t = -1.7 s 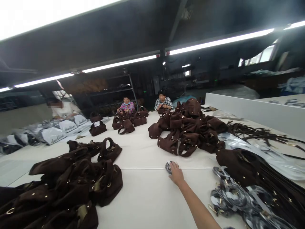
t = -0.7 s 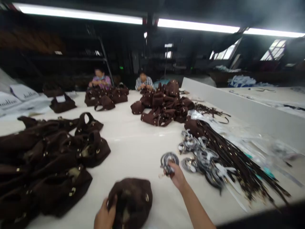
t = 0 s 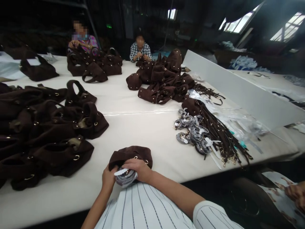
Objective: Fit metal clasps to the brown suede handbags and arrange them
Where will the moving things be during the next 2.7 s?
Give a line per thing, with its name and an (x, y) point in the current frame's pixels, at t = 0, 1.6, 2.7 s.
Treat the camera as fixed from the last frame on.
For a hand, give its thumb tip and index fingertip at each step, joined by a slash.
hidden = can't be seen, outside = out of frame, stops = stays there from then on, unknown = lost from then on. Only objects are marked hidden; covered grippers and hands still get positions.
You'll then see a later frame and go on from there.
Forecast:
brown suede handbag: (131, 159) (118, 151) (112, 152)
left hand: (117, 162)/(116, 164) (101, 154)/(95, 151) (99, 135)/(101, 129)
right hand: (125, 171)/(122, 167) (114, 156)/(108, 156) (149, 149)/(148, 151)

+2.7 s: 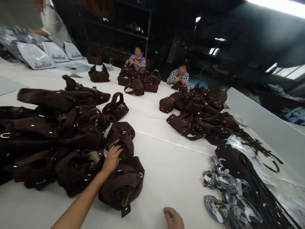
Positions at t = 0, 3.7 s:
brown suede handbag: (120, 139) (152, 171)
left hand: (118, 155)/(123, 149) (163, 166)/(158, 153)
right hand: (168, 209)/(164, 209) (236, 186)/(241, 183)

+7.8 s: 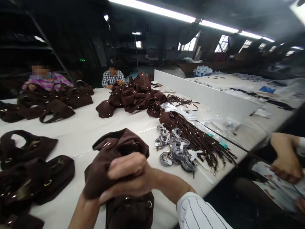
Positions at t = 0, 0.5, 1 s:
brown suede handbag: (112, 160) outside outside
coiled strap in clear wrap: (166, 159) (166, 159) (162, 165)
right hand: (100, 200)/(113, 192) (117, 202)/(113, 196) (157, 171)/(159, 167)

